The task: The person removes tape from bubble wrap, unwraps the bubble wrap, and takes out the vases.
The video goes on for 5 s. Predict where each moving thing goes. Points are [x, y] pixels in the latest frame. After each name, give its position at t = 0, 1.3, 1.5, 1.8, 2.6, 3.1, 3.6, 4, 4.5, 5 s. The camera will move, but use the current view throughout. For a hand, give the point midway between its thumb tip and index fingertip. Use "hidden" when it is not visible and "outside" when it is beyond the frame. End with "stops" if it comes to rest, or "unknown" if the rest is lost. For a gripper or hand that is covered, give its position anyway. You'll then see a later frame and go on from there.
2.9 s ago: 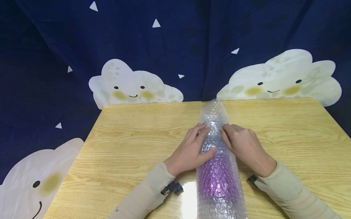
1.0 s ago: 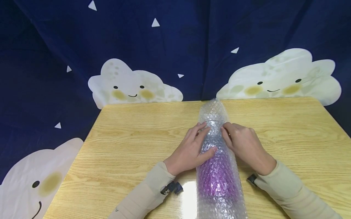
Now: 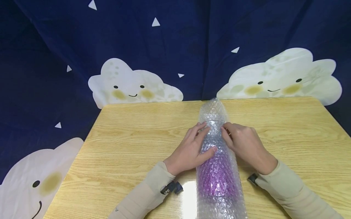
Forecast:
right hand: [225, 129] [228, 128] [228, 128] [229, 128] [231, 134] [232, 139] [230, 146] [230, 154] [230, 168] [229, 183]

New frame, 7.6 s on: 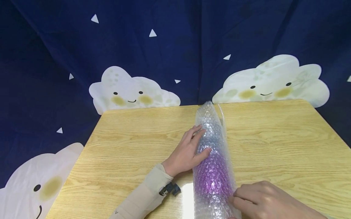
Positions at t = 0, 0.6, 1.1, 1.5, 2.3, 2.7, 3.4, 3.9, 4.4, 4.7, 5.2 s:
right hand: [227, 215] [231, 218] [228, 208] [227, 200] [229, 191] [231, 190] [232, 188] [230, 185] [230, 186] stops

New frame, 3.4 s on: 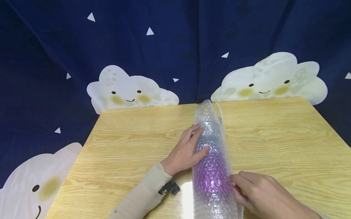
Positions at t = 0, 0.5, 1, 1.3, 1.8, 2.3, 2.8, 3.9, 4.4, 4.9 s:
right hand: [230, 186] [229, 183] [228, 184] [227, 185] [227, 185] [227, 187] [227, 186] [227, 187] [224, 188] [223, 188]

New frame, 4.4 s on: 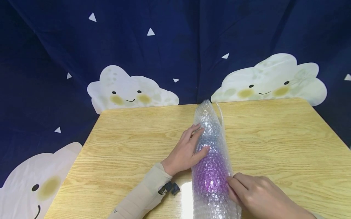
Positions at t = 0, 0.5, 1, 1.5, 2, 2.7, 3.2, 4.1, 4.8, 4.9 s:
right hand: [224, 188] [223, 189] [221, 193] [224, 190] [221, 196] [227, 188] [228, 187] [228, 182] stops

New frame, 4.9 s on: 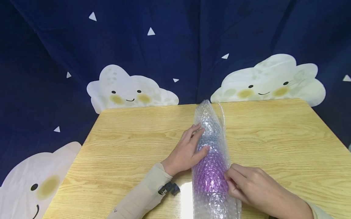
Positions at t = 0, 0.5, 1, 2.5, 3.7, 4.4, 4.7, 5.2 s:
right hand: [229, 182] [230, 184] [229, 186] [229, 182] [233, 182] [236, 181] stops

